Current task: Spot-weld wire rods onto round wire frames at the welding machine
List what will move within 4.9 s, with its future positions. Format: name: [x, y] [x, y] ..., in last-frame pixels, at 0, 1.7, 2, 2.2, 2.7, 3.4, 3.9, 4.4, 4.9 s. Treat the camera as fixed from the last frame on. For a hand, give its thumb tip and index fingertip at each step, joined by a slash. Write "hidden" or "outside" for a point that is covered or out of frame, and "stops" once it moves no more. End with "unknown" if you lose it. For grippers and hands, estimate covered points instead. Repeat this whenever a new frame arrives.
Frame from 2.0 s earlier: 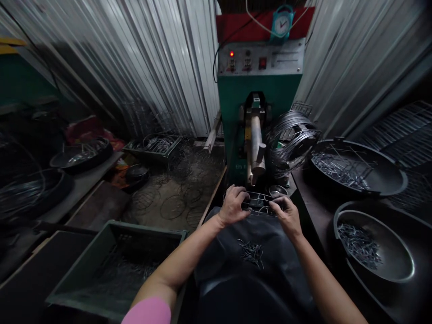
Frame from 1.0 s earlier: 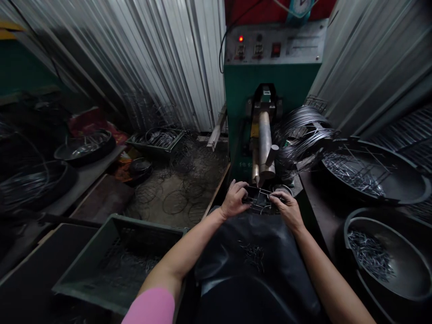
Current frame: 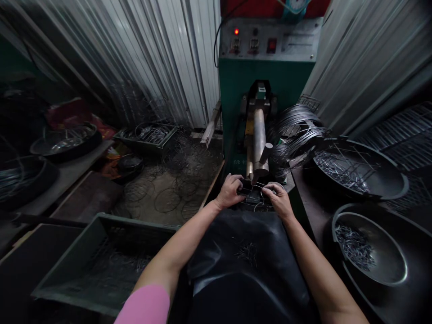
round wire rack frame: [254, 193] [254, 196] [252, 197] [250, 195] [255, 199] [246, 197] [245, 188] [253, 193] [247, 195]
flat metal bar tool: hidden hidden outside outside [355, 261] [271, 200] [266, 186] [285, 201] [275, 192]
left hand: [244, 195]/[240, 191] [271, 209]/[263, 204] [269, 206]/[261, 202] [268, 204]/[262, 201] [265, 210]/[259, 208] [255, 208]/[249, 206] [253, 196]/[248, 195] [254, 196]/[247, 196] [240, 194]/[234, 195]
right hand: [264, 188]/[264, 190] [351, 247]/[346, 238] unknown

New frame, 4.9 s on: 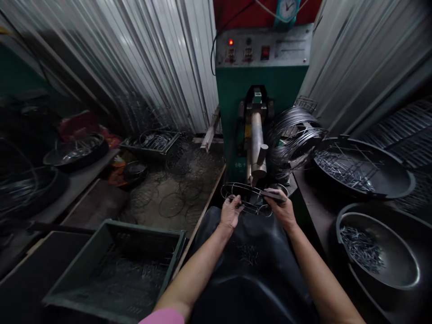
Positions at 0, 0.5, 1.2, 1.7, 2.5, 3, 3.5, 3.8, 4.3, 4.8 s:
flat metal bar tool: [273, 194] [267, 190] [265, 186] [288, 197] [288, 197] [270, 194] [268, 190] [286, 195] [293, 205] [269, 192]
left hand: [240, 197]/[234, 199] [237, 197]/[233, 200] [235, 193]/[233, 197] [257, 204]/[238, 199] [243, 199]/[236, 200] [240, 198]/[236, 199] [241, 193]/[239, 197] [250, 202]/[238, 202] [254, 202]/[246, 201] [241, 196]/[242, 200]
right hand: [266, 198]/[266, 194] [260, 193]/[261, 190] [259, 189]/[260, 187] [280, 200]/[279, 197] [281, 199]/[281, 195] [264, 198]/[265, 194] [262, 192]/[263, 191] [279, 194]/[278, 191] [280, 204]/[280, 201] [263, 194]/[264, 193]

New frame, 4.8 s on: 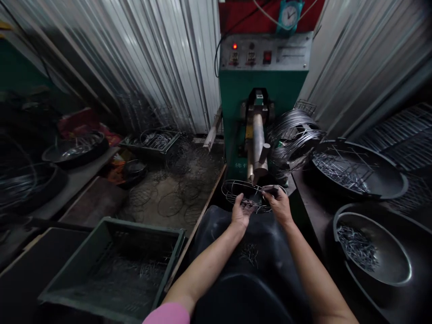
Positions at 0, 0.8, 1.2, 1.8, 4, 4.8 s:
round wire rack frame: [247, 195] [249, 194] [250, 195] [257, 195] [252, 197] [248, 196]
flat metal bar tool: [269, 188] [288, 193] [285, 196] [286, 198] [280, 196] [266, 184]
left hand: [241, 194]/[242, 198] [259, 211]/[243, 197] [260, 211]/[245, 195] [260, 206]/[248, 197] [254, 200]/[246, 202] [243, 194]/[238, 197]
right hand: [263, 192]/[264, 190] [285, 194]/[283, 192] [279, 200]/[279, 196] [279, 200]/[280, 198] [273, 198]/[275, 195] [261, 188]/[263, 186]

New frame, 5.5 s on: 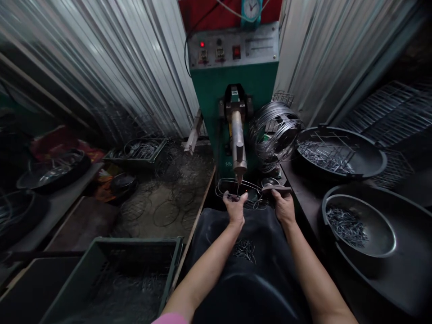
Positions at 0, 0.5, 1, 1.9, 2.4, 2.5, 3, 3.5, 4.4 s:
round wire rack frame: [240, 192] [243, 198] [243, 204] [237, 199] [235, 197] [235, 197] [234, 193] [236, 193] [244, 194]
flat metal bar tool: [276, 188] [279, 191] [270, 189] [260, 192] [261, 191] [260, 190] [255, 183] [256, 180] [273, 187]
left hand: [245, 194]/[228, 191] [235, 196]/[230, 197] [228, 199]/[229, 203] [225, 196]/[226, 199] [226, 196]/[222, 197] [226, 196]/[224, 197] [224, 192]/[223, 194] [225, 191]/[227, 195] [247, 202]/[231, 200]
right hand: [273, 189]/[274, 187] [274, 192]/[278, 189] [261, 193]/[263, 190] [253, 196]/[254, 193] [252, 196]/[255, 192] [251, 194]/[254, 191] [245, 185]/[248, 184] [247, 184]/[249, 184] [270, 188]/[264, 188]

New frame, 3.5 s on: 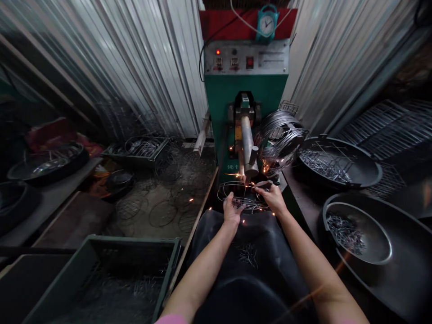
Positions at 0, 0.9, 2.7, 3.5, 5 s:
round wire rack frame: [242, 195] [250, 197] [239, 211] [238, 211] [244, 222]
flat metal bar tool: [263, 184] [279, 191] hidden hidden hidden
left hand: [231, 193]/[232, 197] [252, 205]/[237, 202] [231, 209]/[231, 212] [231, 218]/[235, 222] [244, 233]/[236, 229]
right hand: [255, 187]/[256, 188] [276, 192]/[270, 192] [334, 277]/[339, 284] [257, 214]/[255, 209] [251, 224]/[250, 221]

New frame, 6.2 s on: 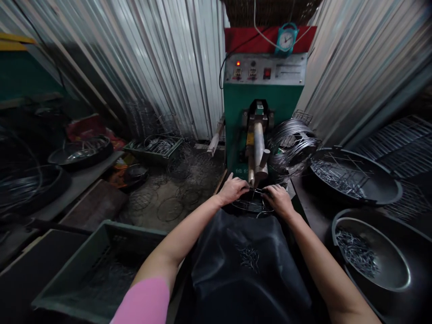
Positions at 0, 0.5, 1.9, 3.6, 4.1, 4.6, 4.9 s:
round wire rack frame: [251, 200] [251, 197] [253, 199] [240, 212] [224, 202] [212, 216] [216, 213]
right hand: [262, 193]/[262, 191] [261, 193]/[262, 193] [260, 193]/[261, 193] [245, 213]/[247, 210] [243, 197]/[243, 191] [256, 252]/[252, 244] [256, 263]/[257, 253]

